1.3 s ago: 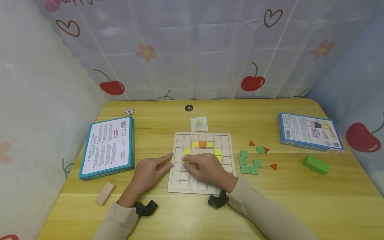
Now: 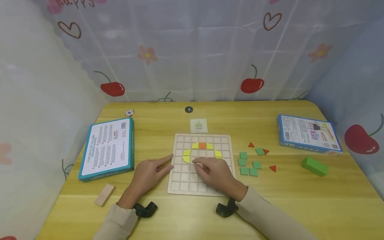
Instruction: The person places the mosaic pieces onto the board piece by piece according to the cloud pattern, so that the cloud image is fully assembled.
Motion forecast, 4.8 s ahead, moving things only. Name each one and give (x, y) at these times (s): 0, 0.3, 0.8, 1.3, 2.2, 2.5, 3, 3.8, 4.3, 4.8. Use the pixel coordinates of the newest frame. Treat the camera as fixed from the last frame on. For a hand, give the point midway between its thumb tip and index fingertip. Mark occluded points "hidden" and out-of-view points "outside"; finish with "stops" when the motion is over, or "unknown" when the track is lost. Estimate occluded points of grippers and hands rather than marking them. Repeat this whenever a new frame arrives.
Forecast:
green square tile: (257, 165) (257, 165) (256, 164) (257, 164) (204, 159) (195, 153) stops
right hand: (196, 165) (222, 168) (258, 164) (258, 164) (205, 161) (197, 154) (196, 153) (199, 155) (244, 154) (261, 151)

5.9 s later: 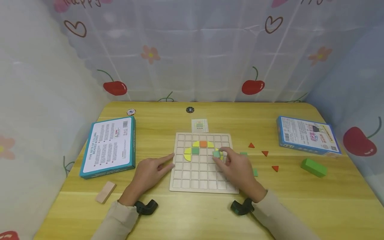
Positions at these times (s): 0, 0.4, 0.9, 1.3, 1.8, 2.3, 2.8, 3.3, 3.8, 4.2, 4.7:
green square tile: (217, 154) (204, 151) stops
green square tile: (244, 154) (244, 154) (244, 154) (244, 154) (244, 154) (243, 156) (243, 156) (238, 153) (215, 155) (211, 150) (211, 150)
right hand: (218, 155) (205, 150) (205, 151) (209, 154) (239, 155) (247, 156) (247, 157) (243, 154) (220, 155) (216, 150) (213, 153)

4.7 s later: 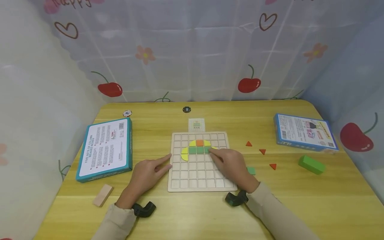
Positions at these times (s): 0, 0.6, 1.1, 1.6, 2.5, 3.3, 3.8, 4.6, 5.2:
green square tile: (251, 171) (251, 171) (251, 171) (252, 171) (209, 156) stops
green square tile: (242, 170) (242, 170) (242, 170) (242, 170) hidden hidden (244, 172) (240, 171) (208, 157)
right hand: (211, 153) (231, 156) (258, 170) (253, 172) (211, 158) (231, 155) (249, 167) (242, 173) (210, 158)

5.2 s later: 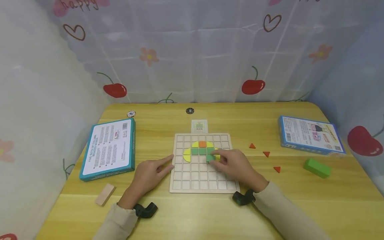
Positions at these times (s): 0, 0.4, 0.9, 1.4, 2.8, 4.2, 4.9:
green square tile: (242, 164) (242, 164) (242, 164) (242, 164) (228, 159) (195, 159) (195, 158)
left hand: (176, 162) (176, 162) (176, 161) (176, 161) (176, 161) (175, 161) (199, 131)
right hand: (212, 160) (205, 160) (213, 156) (246, 159) (231, 162) (200, 157) (214, 127)

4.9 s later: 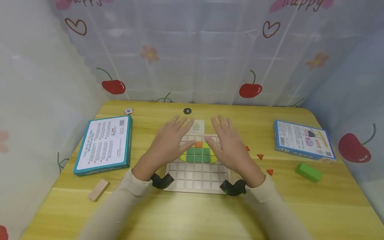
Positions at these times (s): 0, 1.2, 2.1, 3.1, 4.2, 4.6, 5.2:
red triangle tile: (248, 149) (247, 148) hidden (190, 167) stops
red triangle tile: (270, 172) (270, 172) (270, 172) (270, 172) (270, 169) (272, 170) (218, 173)
left hand: (195, 130) (174, 151) stops
right hand: (210, 128) (248, 147) (203, 161) (200, 168) (269, 169) (272, 170) (219, 174)

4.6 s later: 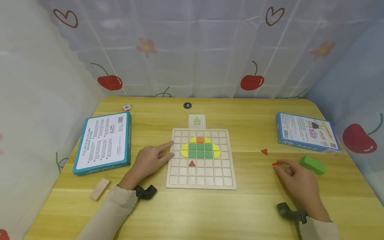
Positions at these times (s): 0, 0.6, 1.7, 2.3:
red triangle tile: (276, 164) (221, 169) (200, 164) (201, 164)
right hand: (276, 164) (223, 170) (202, 162) (258, 149)

